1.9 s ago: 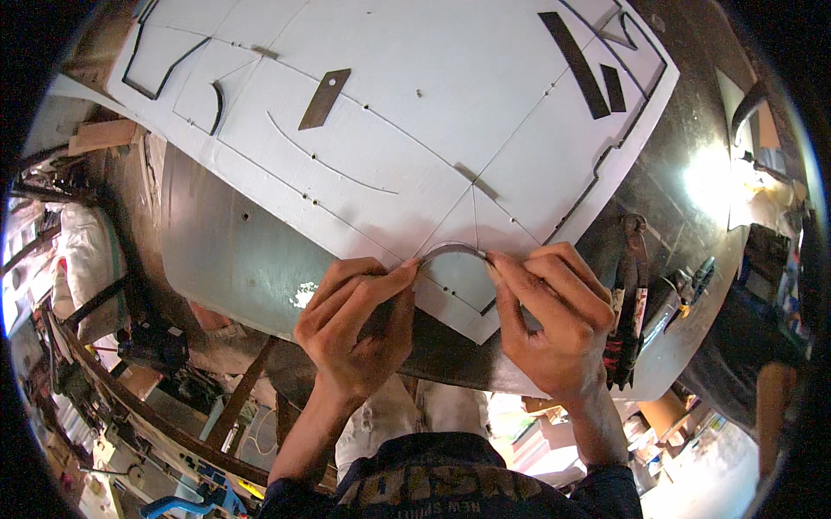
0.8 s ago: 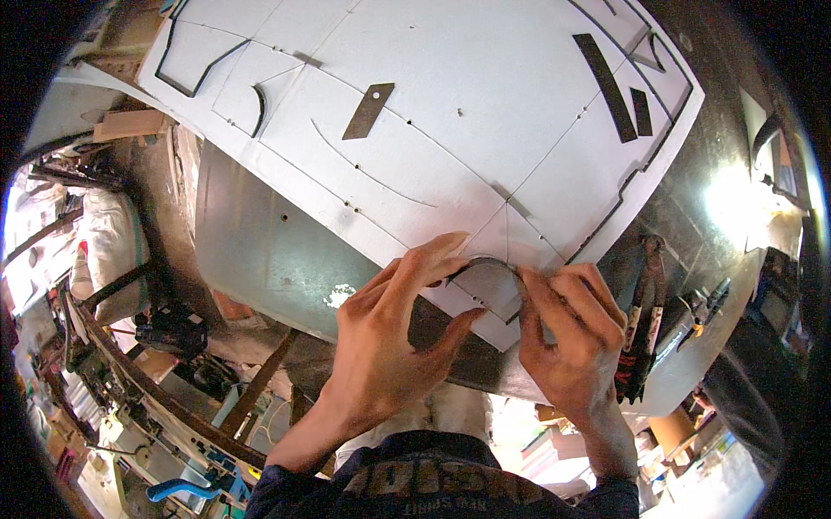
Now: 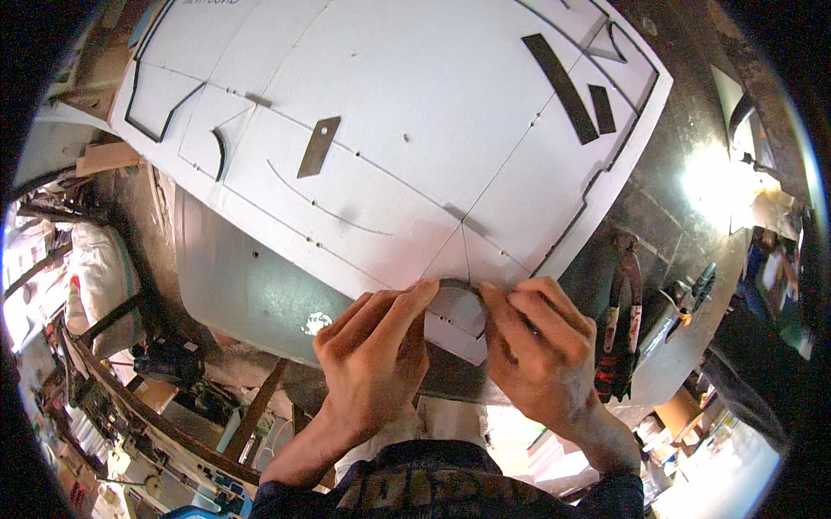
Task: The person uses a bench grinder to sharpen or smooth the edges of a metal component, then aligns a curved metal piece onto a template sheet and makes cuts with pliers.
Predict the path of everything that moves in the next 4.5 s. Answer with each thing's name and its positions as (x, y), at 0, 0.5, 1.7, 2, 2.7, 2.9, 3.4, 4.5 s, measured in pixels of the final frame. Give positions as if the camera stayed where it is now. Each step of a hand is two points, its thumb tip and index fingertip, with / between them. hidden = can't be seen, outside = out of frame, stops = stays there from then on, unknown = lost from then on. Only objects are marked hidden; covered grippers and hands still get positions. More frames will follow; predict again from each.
curved dark metal strip: (454, 282) (470, 286) (486, 302) (467, 292) (502, 307) stops
flat metal blade with a hole: (318, 147) (318, 147) (502, 258) hidden hidden hidden hidden hidden
left hand: (409, 314)/(427, 280) (427, 315)/(451, 283) (414, 311)/(443, 282) (414, 311)/(443, 282) (415, 305)/(445, 282) (419, 300)/(446, 281) (420, 299)/(445, 282) (414, 310)/(443, 282)
right hand: (499, 329)/(492, 285) (500, 328)/(488, 288) (522, 265)/(532, 247) (509, 264)/(516, 254) (507, 260)/(516, 247) (509, 257)/(515, 242) (506, 255)/(513, 244) (503, 261)/(514, 247)

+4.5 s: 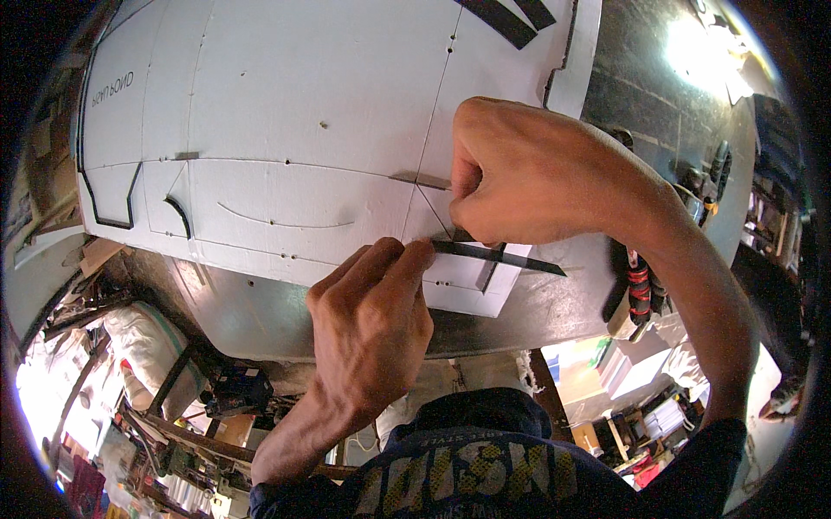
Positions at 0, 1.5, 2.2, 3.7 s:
curved dark metal strip: (495, 256) outside (140, 468) (196, 463)
long rusty shear lever: hidden hidden (137, 496) (160, 476)
left hand: (405, 285)/(421, 250) outside (146, 473)/(145, 469) (197, 463)/(200, 464)
right hand: (474, 208)/(484, 187) outside (132, 471)/(133, 466) (136, 477)/(128, 473)

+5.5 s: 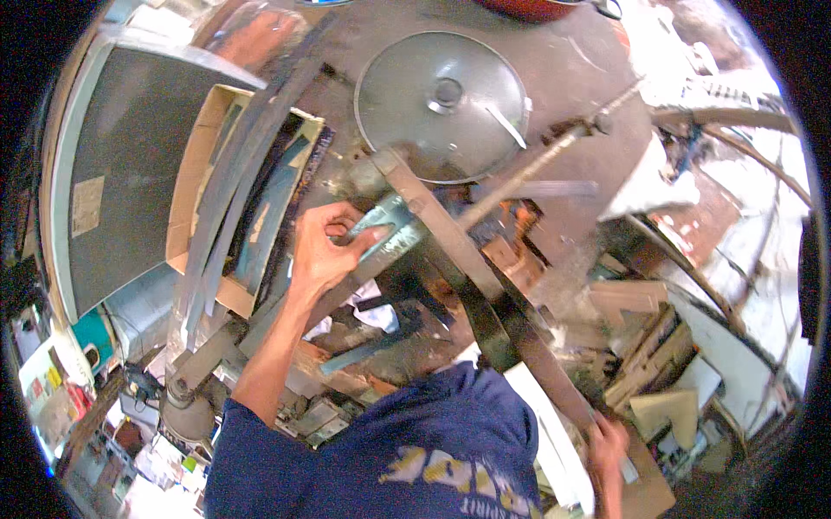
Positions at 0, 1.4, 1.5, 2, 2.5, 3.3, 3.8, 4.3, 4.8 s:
curved dark metal strip: (377, 218) hidden hidden (644, 428) outside outside outside outside outside
long rusty shear lever: (532, 353) (534, 375) stops
left hand: (381, 236)/(364, 233) (333, 221)/(310, 183) (339, 215)/(318, 178) (643, 411)/(655, 407) outside outside (276, 514)/(268, 504) (268, 493)/(266, 484) (261, 518)/(260, 513)
right hand: (588, 427)/(595, 418) (469, 226)/(489, 225) (469, 228)/(486, 228) (632, 450)/(643, 431) outside outside outside outside outside

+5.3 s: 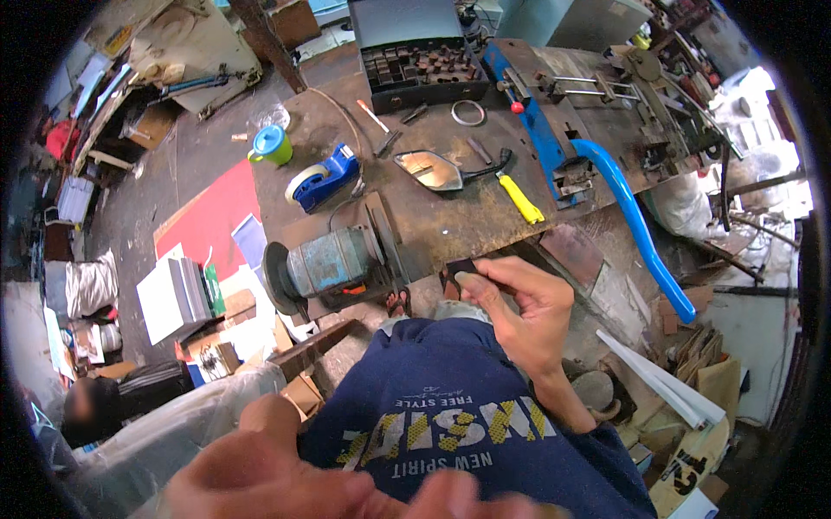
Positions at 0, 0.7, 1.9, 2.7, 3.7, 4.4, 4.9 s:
curved dark metal strip: (461, 269) (440, 288) (414, 283) (405, 290) (442, 272) (412, 272) (403, 274)
left hand: (479, 491)/(491, 496) (420, 284)/(425, 278) (313, 274)/(344, 280) (312, 276)/(351, 283) stops
right hand: (472, 284)/(473, 261) (456, 300)/(450, 281) (429, 294)/(417, 278) (423, 300)/(411, 283) (440, 271)/(421, 253) (429, 278)/(419, 263) (416, 280)/(410, 268)

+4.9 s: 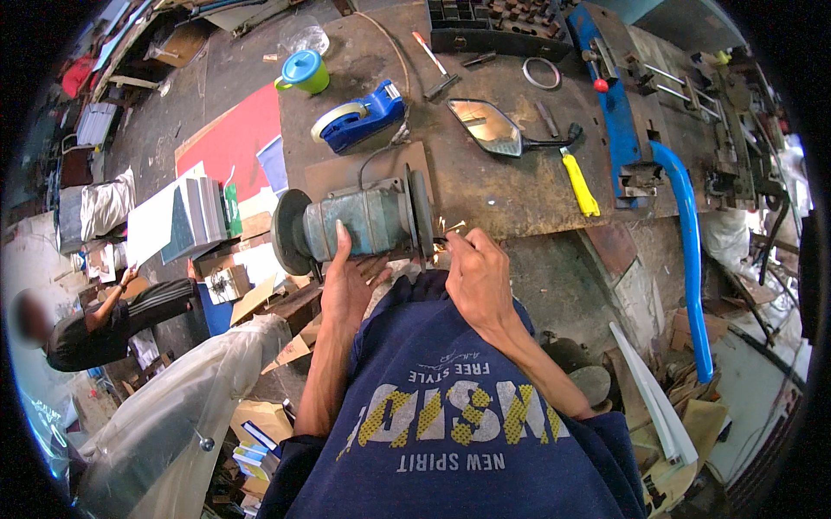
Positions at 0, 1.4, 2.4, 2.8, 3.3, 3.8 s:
curved dark metal strip: (440, 240) (442, 237) (556, 426) (516, 473) (478, 488) (477, 488)
left hand: (338, 230)/(372, 236) (340, 235)/(374, 243) (553, 431)/(555, 420) (523, 470)/(524, 468) (486, 483)/(484, 488) (487, 480)/(485, 489)
right hand: (453, 250)/(449, 235) (462, 254)/(454, 230) (516, 451)/(519, 457) (463, 477)/(447, 487) (430, 481)/(413, 486) (404, 489)/(403, 495)

